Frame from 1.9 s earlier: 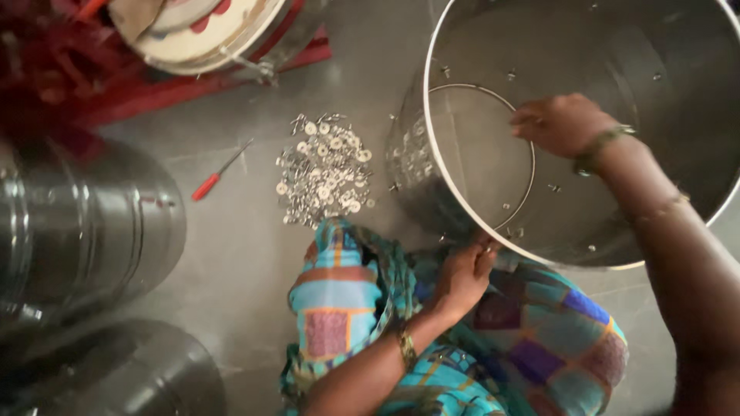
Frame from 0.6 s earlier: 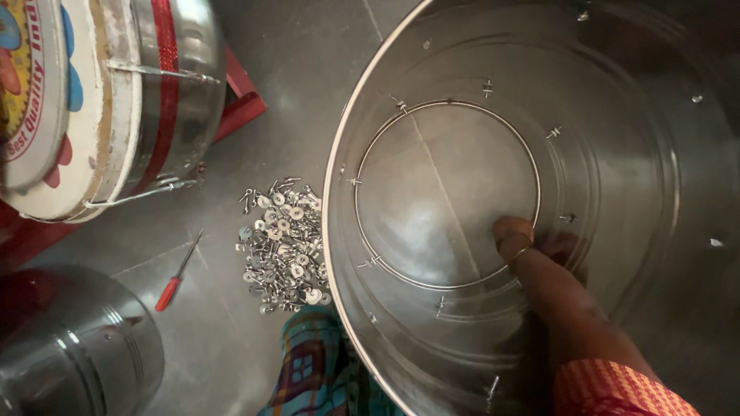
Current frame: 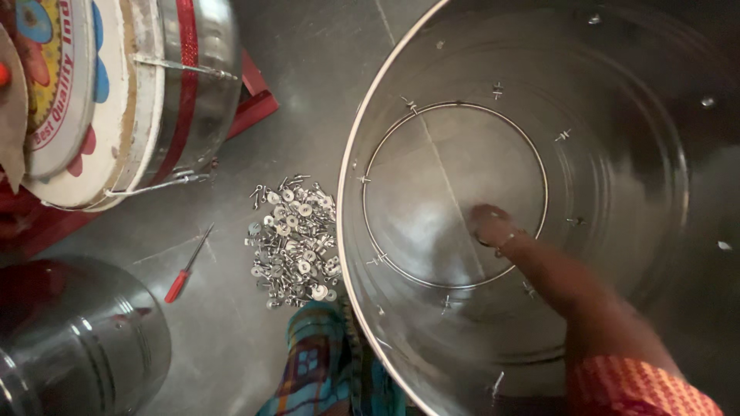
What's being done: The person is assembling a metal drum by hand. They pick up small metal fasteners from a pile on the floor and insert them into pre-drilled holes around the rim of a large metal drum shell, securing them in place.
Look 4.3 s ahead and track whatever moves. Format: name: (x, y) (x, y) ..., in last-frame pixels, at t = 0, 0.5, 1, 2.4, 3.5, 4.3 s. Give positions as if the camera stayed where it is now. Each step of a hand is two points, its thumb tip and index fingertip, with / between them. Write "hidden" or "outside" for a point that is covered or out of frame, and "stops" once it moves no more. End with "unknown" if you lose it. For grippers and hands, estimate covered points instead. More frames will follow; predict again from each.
metal eye bolt: (498, 384) (485, 338) (476, 342) (474, 348) (473, 358) (475, 356)
small metal nut: hidden (440, 258) (477, 352) (479, 377) (474, 362) (475, 370)
left hand: (467, 370)/(464, 355) (477, 352)/(485, 357) (475, 356)/(481, 361) (476, 359)/(480, 363) (479, 371)/(481, 373) (478, 369)/(481, 368)
right hand: (475, 227)/(475, 223) (437, 231)/(447, 238) (480, 307)/(475, 310) (480, 344)/(477, 332) (466, 331)/(484, 333) (468, 336)/(478, 334)

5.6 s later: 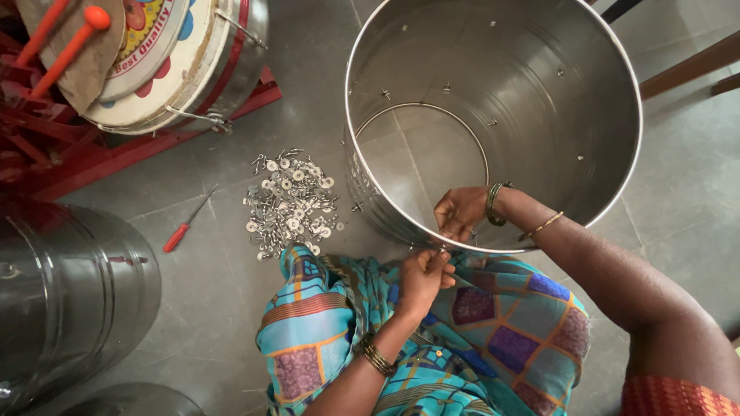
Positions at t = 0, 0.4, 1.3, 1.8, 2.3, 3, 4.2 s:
left hand: (445, 254)/(449, 261) (446, 252)/(449, 261) (446, 251)/(450, 262) (446, 251)/(449, 261) (446, 252)/(449, 263) (447, 254)/(450, 264) (430, 257)/(433, 263)
right hand: (444, 241)/(447, 237) (443, 237)/(442, 239) (439, 235)/(446, 241) (436, 234)/(451, 243) (424, 204)/(439, 230) (428, 200)/(436, 225) (418, 244)/(430, 248)

